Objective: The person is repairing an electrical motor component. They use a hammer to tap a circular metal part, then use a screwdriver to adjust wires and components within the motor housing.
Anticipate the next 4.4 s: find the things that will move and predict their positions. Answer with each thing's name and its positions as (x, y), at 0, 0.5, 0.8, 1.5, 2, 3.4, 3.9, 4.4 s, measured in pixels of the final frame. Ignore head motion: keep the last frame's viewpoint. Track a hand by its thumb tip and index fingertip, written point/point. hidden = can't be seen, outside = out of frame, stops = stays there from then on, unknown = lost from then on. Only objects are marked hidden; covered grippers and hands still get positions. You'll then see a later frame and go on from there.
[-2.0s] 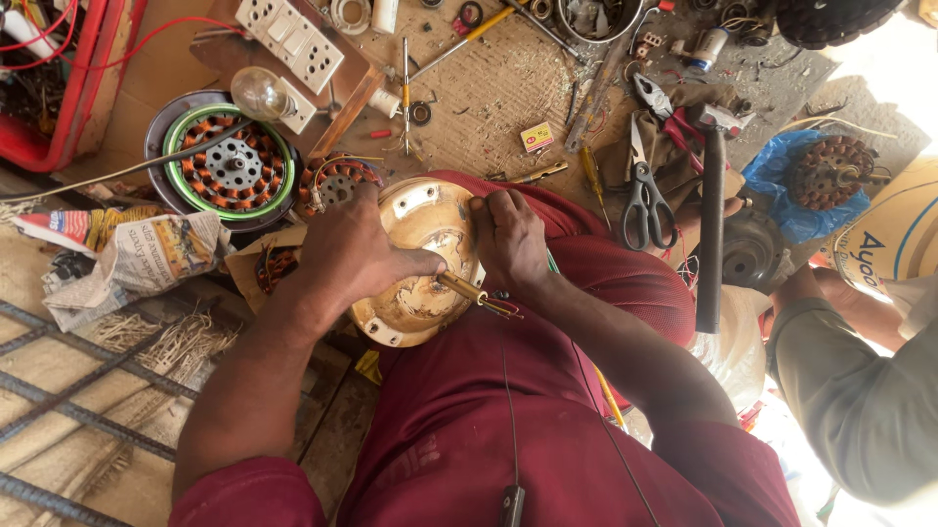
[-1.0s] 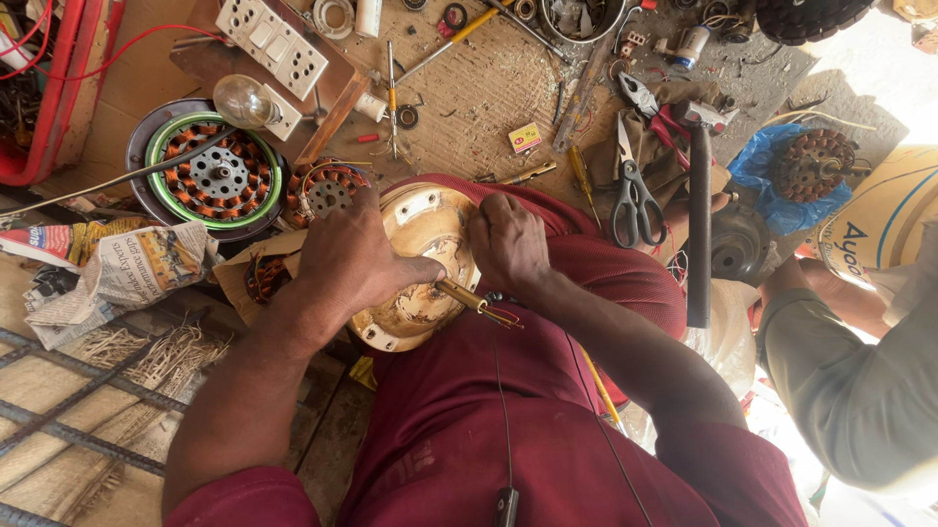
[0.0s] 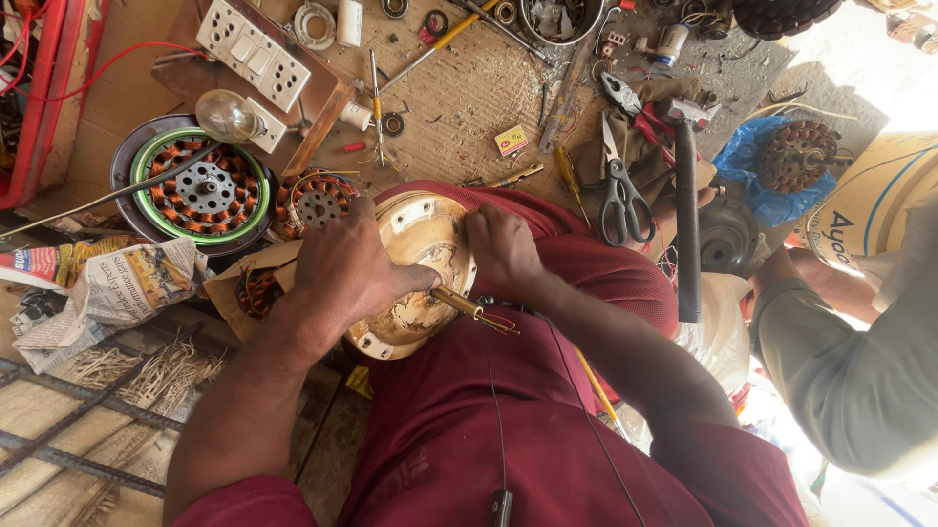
round cream fan motor housing with shaft: (415, 278) (415, 278) (414, 277) (412, 273) (416, 277) (385, 247) (397, 264) (450, 248)
yellow matchbox: (511, 141) (511, 141) (511, 141) (511, 141) (519, 139) (373, 74) stops
small dark screw: hidden hidden hidden hidden hidden hidden (408, 209) (466, 211)
left hand: (432, 282)/(356, 202) (433, 284)/(359, 204) (435, 281)/(363, 207) (430, 279)/(363, 206) (421, 291)/(358, 215) (376, 264)/(356, 211) (415, 276)/(358, 199) (450, 272)/(434, 177)
right hand: (467, 234)/(473, 224) (467, 237)/(477, 229) (470, 224)/(482, 229) (466, 220)/(479, 222) (503, 159)/(534, 147) outside (434, 218)/(426, 209) (486, 225)/(480, 214)

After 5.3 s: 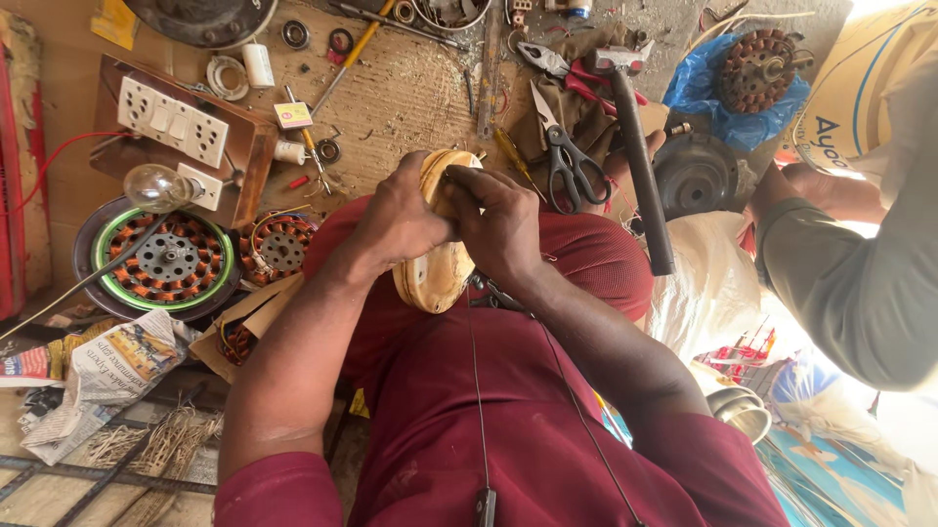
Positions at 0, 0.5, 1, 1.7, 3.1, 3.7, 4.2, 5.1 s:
right hand: (452, 190)/(452, 170) (458, 190)/(458, 174) (457, 184)/(467, 179) (476, 162)/(479, 183) (479, 170)/(486, 189) (470, 177)/(476, 184) stops

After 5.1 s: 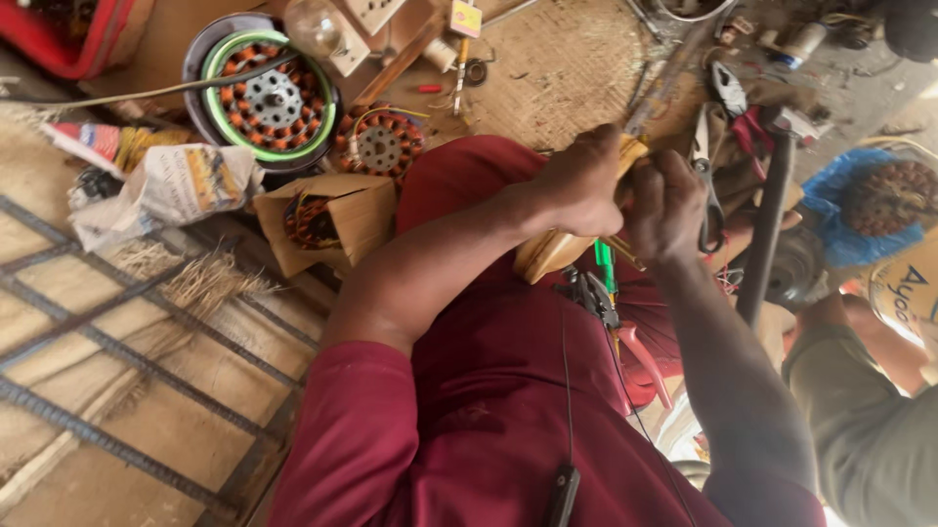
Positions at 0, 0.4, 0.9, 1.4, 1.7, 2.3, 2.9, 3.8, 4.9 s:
round cream fan motor housing with shaft: (575, 220) (574, 223) (571, 221) (560, 129) (552, 109) (581, 105) (572, 109) (571, 91) (577, 101)
left hand: (608, 209)/(606, 141) (607, 207)/(605, 141) (604, 214)/(609, 146) (559, 123)/(552, 90) (541, 112)/(524, 78) (551, 82)/(539, 65) (505, 111)/(497, 118) (539, 142)/(521, 126) (560, 147)/(539, 123)
right hand: (647, 166)/(641, 180) (646, 161)/(639, 176) (646, 170)/(631, 186) (739, 73)/(739, 74) outside outside (684, 88)/(689, 76) (663, 150)/(668, 136) (666, 104)/(665, 92)

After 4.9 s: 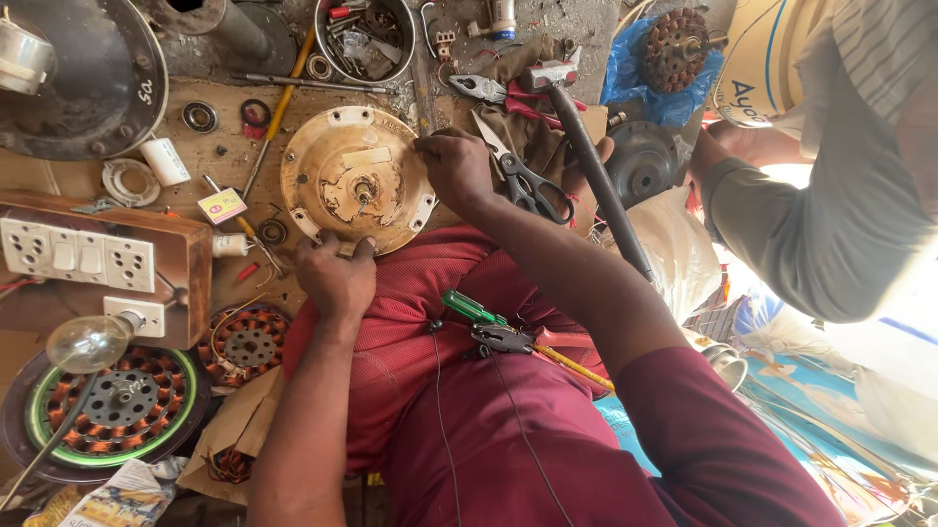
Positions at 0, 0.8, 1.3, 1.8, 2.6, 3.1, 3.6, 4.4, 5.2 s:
round cream fan motor housing with shaft: (361, 180) (337, 174) stops
crumpled newspaper: (114, 501) (114, 501) (114, 501) (114, 501) (114, 501) (114, 501) (67, 518) outside (64, 505)
small cardboard box holding a coil: (237, 446) (237, 446) (237, 446) (237, 446) (187, 511) outside stops
left hand: (372, 240)/(340, 235) (364, 235)/(307, 224) (366, 231)/(304, 222) (370, 232)/(316, 224) (291, 434)/(284, 431) (180, 418)/(177, 425) (41, 476)/(59, 467) (21, 481)/(46, 478) (165, 354)/(183, 344)
right hand: (424, 148)/(416, 139) (413, 140)/(399, 135) (408, 134)/(397, 130) (400, 138)/(404, 137) (408, 126)/(422, 118) (405, 116)/(423, 114) (407, 120)/(414, 113) (400, 124)/(426, 129) (400, 133)/(411, 129)

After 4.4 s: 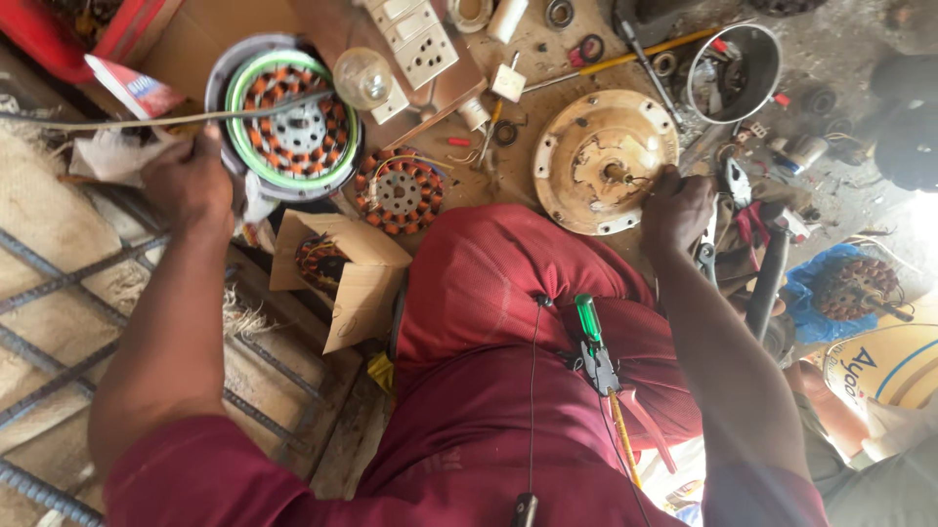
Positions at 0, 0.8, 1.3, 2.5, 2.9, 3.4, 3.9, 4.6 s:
wooden switchboard with light bulb: (406, 59) (406, 59) (393, 38) (403, 28) (402, 40) (367, 16) (393, 23) outside
crumpled newspaper: (139, 158) (190, 162) stops
red, white and yellow packet: (135, 91) (148, 75) stops
left hand: (210, 126)/(218, 141) (389, 150)/(396, 155) (386, 88)/(395, 93) (409, 83)/(406, 73) (408, 93)/(411, 90) (328, 37)/(355, 55) (366, 56)/(381, 74) (528, 164)/(528, 156)
right hand: (671, 171)/(681, 192) (669, 177)/(679, 183) (666, 175)/(678, 191) (673, 183)/(679, 187) (675, 176)/(680, 187) (675, 177)/(685, 185) (673, 183)/(678, 188) (664, 201)/(670, 202)

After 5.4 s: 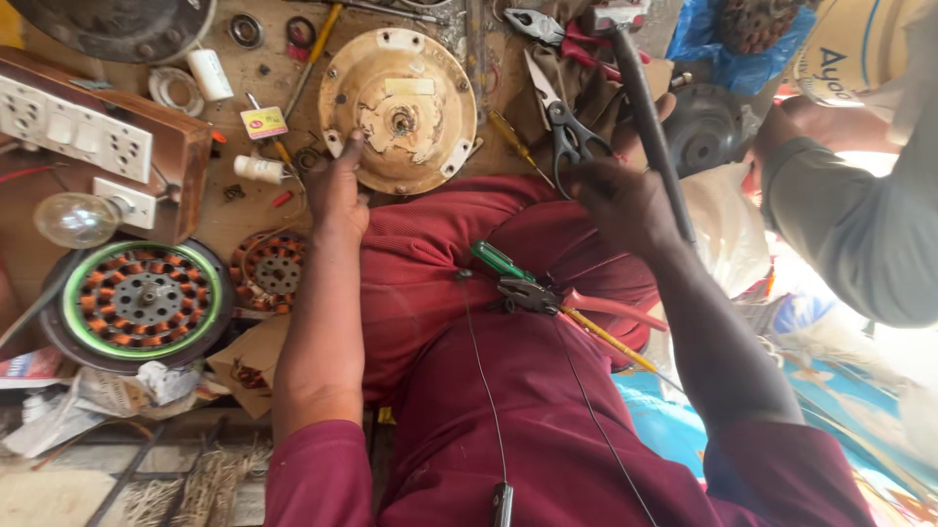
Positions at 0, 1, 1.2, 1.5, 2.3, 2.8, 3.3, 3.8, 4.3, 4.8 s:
round cream fan motor housing with shaft: (397, 113) (401, 113) (407, 121) (400, 113) (349, 106) (345, 112) (344, 109) (371, 75) (372, 86) (359, 83)
long screwdriver with green handle and yellow shaft: (575, 316) (537, 268) (542, 245) (676, 139) (585, 95) (566, 106) (558, 114) (551, 178) (545, 190) (530, 210)
left hand: (357, 139)/(351, 135) (370, 141)/(357, 127) (373, 146)/(365, 137) (377, 145)/(358, 134) (332, 118)/(285, 118) (334, 119)/(273, 124) (339, 115)/(263, 115) (342, 77)/(293, 40) (339, 74)/(286, 25) (341, 82)/(268, 28)
right hand: (579, 206)/(572, 193) (497, 231)/(467, 180) (504, 217)/(490, 158) (735, 115)/(741, 72) (673, 100)/(755, 73) (651, 108)/(719, 93) (635, 125)/(699, 109) (623, 228)/(613, 210) (595, 245)/(596, 226) (593, 283)/(578, 257)

